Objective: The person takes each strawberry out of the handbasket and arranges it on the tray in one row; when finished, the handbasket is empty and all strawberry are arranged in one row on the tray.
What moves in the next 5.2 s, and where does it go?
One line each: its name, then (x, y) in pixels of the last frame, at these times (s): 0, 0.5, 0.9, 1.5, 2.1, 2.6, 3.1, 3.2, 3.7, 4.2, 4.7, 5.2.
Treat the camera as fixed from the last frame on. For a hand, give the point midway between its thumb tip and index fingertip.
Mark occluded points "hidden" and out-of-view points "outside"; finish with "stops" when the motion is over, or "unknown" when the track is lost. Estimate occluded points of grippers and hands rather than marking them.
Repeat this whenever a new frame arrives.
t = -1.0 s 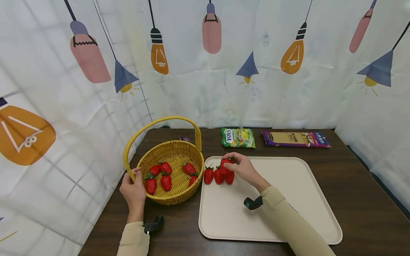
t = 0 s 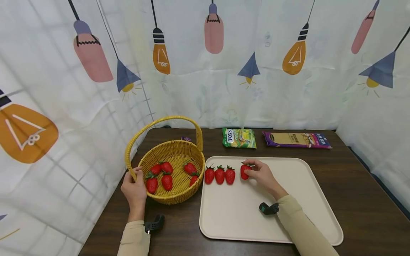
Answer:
right hand: (239, 168) (238, 171) (236, 173) (236, 175) (236, 174) (239, 170) (241, 161) (235, 160) (194, 164) (169, 171) (161, 172) (156, 177)

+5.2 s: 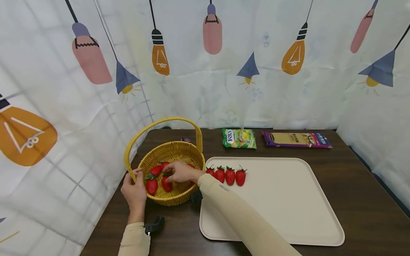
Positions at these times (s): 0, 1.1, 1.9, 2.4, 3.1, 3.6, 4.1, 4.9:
red strawberry: (167, 184) (169, 191) (176, 178) (191, 171) (225, 170) (245, 170) (254, 172) (255, 177)
right hand: (156, 178) (158, 195) (165, 179) (181, 169) (217, 168) (238, 168) (249, 170) (250, 173)

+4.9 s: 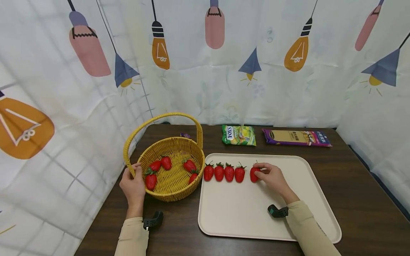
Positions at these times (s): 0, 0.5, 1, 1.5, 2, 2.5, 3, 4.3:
right hand: (250, 171) (249, 172) (248, 173) (247, 172) (252, 165) (223, 161) (187, 162) (174, 186)

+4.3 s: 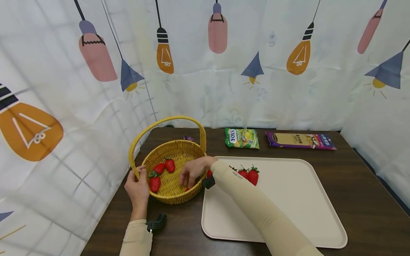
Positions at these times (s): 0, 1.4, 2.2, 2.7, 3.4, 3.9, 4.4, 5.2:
red strawberry: hidden (176, 185) (188, 170) (198, 164) (226, 163) (249, 164) (265, 165) (271, 171)
right hand: (178, 188) (169, 188) (180, 171) (191, 165) (220, 162) (244, 162) (262, 163) (269, 168)

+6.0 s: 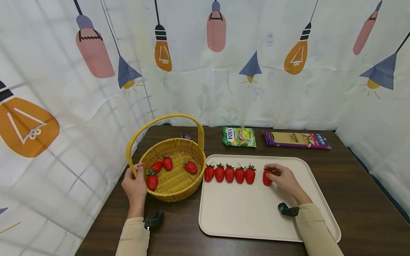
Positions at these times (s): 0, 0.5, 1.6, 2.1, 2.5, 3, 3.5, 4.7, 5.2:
red strawberry: (192, 168) (192, 168) (192, 168) (192, 168) (192, 168) (192, 168) (192, 168) (182, 175) (181, 182)
right hand: (262, 172) (261, 171) (256, 173) (260, 168) (265, 161) (223, 158) (184, 158) (170, 170) (168, 179)

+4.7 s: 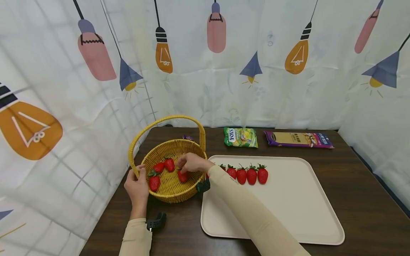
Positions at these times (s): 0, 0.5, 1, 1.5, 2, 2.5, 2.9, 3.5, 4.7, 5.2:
red strawberry: (183, 176) (183, 183) (181, 184) (180, 186) (178, 184) (181, 174) (194, 164) (214, 165) (271, 167) (279, 170)
right hand: (171, 170) (169, 180) (170, 183) (169, 187) (167, 183) (170, 172) (184, 162) (206, 162) (267, 163) (275, 165)

